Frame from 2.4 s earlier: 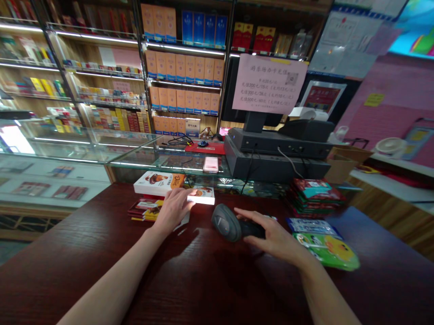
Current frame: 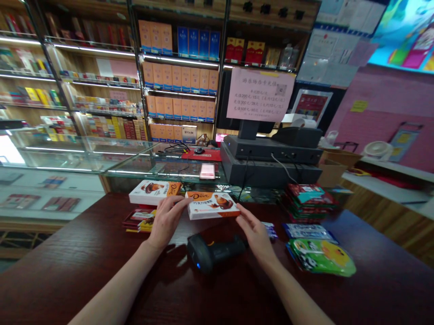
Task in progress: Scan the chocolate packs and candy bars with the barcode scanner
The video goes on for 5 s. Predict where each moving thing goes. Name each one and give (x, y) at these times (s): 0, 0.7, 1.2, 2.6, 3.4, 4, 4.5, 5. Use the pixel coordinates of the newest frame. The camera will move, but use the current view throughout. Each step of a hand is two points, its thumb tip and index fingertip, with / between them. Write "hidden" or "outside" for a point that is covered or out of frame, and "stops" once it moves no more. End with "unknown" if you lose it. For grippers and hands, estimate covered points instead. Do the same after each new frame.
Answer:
white and orange Dove chocolate box: (212, 204) (207, 197) (199, 191) (156, 188) stops
left hand: (183, 207)/(192, 199) (183, 203)/(184, 192) (174, 197)/(176, 190) (127, 194)/(130, 188) (129, 194)/(132, 188) (131, 191)/(130, 181) (167, 194)/(171, 186) (216, 207)/(223, 205)
right hand: (237, 215)/(235, 203) (231, 220)/(230, 204) (221, 213)/(221, 196) (171, 209)/(169, 184) (171, 209)/(168, 184) (181, 210)/(178, 186) (210, 214)/(205, 193) (248, 225)/(242, 206)

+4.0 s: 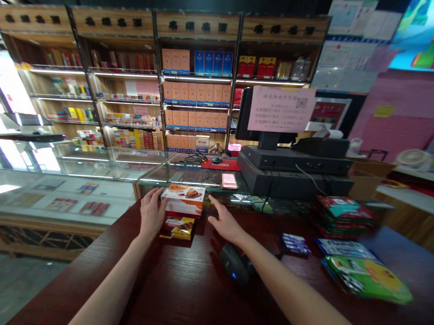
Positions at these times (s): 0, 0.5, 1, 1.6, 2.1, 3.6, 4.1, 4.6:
red and teal chocolate pack: (340, 206) (340, 206) (340, 206) (340, 206) (340, 206) (347, 206) (335, 205) (321, 205)
left hand: (166, 198)/(164, 189) (200, 203)/(202, 194) (247, 216)/(254, 215) (269, 233)/(276, 230) (284, 243)/(290, 233) (338, 217)/(315, 208) unknown
right hand: (211, 219)/(207, 195) (240, 223)/(234, 203) (279, 237)/(271, 217) (308, 239)/(298, 220) (322, 238)/(311, 226) unknown

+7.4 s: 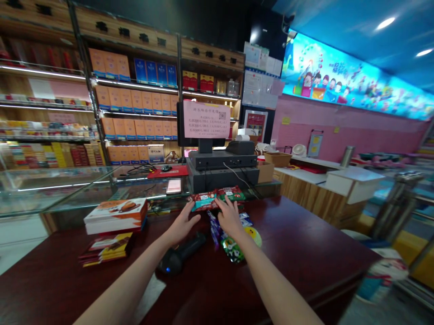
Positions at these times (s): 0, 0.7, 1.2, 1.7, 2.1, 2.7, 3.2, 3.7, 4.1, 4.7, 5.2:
red and teal chocolate pack: (204, 200) (180, 202) (177, 207) (177, 213) (176, 216) (177, 219) (180, 217) (181, 219) (178, 221) (177, 223) (171, 218)
left hand: (199, 216)/(197, 202) (167, 226)/(168, 205) (161, 227)/(167, 212) (159, 229)/(167, 218) (160, 224)/(164, 220) (163, 222)/(161, 217) (168, 225)/(160, 203) (169, 231)/(167, 207) (167, 229)/(166, 207) (166, 232)/(171, 210) (161, 230)/(165, 209)
right hand: (222, 214)/(213, 197) (198, 224)/(191, 202) (197, 219)/(189, 205) (196, 218)/(188, 210) (192, 218)/(188, 214) (190, 219)/(189, 216) (194, 213)/(195, 213) (193, 211)/(194, 213) (189, 215)/(190, 216) (188, 217)/(188, 215) (192, 218)/(190, 206)

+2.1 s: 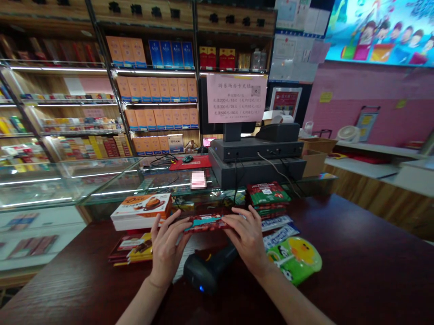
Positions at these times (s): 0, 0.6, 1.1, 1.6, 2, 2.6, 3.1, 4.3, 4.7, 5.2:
black handheld barcode scanner: (208, 268) (208, 268) (208, 268) (208, 268) (208, 268) (208, 268) (208, 268) (204, 272) (208, 258) (215, 244)
red and teal chocolate pack: (206, 222) (207, 223) (211, 221) (212, 224) (209, 227) (207, 228) (200, 222) (190, 216) (189, 215) (187, 214)
left hand: (188, 230)/(192, 226) (190, 226)/(188, 220) (197, 231)/(186, 205) (198, 236)/(195, 209) (195, 234)/(194, 209) (194, 237)/(199, 213) (189, 234)/(192, 211) (181, 230)/(181, 207) stops
right hand: (226, 225)/(222, 220) (223, 225)/(221, 221) (227, 217)/(227, 217) (226, 216)/(227, 217) (222, 221)/(223, 221) (221, 223)/(220, 220) (225, 223)/(221, 207) (222, 274)/(204, 250) (223, 265)/(209, 241) (227, 252)/(214, 224)

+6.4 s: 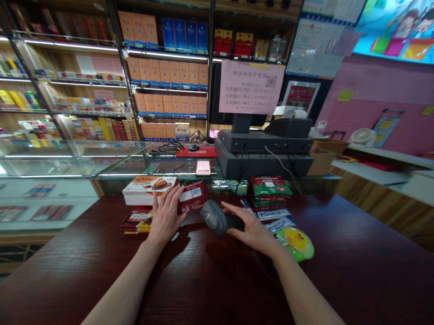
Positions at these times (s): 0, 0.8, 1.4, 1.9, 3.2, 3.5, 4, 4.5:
black handheld barcode scanner: (220, 218) (202, 247) stops
red and teal chocolate pack: (191, 197) (192, 197) (195, 198) (202, 201) (207, 203) stops
left hand: (183, 209)/(183, 187) (183, 209)/(184, 188) (186, 209)/(187, 188) (190, 211)/(193, 191) (193, 212)/(184, 186) (195, 210)/(187, 185) (190, 203)/(188, 203) (186, 204)/(190, 204)
right hand: (228, 230)/(221, 204) (213, 254)/(199, 228) (219, 232)/(209, 216) (222, 212)/(223, 197) (220, 212)/(222, 207) (222, 210)/(224, 207) (224, 209)/(226, 204) (229, 207)/(223, 205)

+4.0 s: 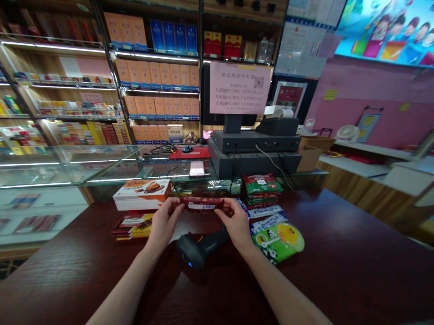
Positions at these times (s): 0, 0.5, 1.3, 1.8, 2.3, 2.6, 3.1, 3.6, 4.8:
red and teal chocolate pack: (201, 203) (202, 205) (198, 202) (198, 202) (201, 199) (202, 197) (198, 198) (192, 205) (187, 206)
left hand: (183, 205)/(182, 205) (179, 206)/(183, 206) (176, 206)/(181, 204) (178, 206)/(182, 204) (179, 206)/(185, 197) (187, 214)/(187, 193) (181, 212)/(189, 198) (174, 216)/(184, 205) (174, 216)/(182, 211)
right hand: (218, 209)/(219, 204) (222, 207)/(217, 205) (212, 215)/(214, 199) (215, 215)/(213, 198) (217, 212)/(216, 196) (218, 212)/(217, 194) (213, 213)/(210, 196) (205, 217)/(200, 203) (198, 213)/(197, 203)

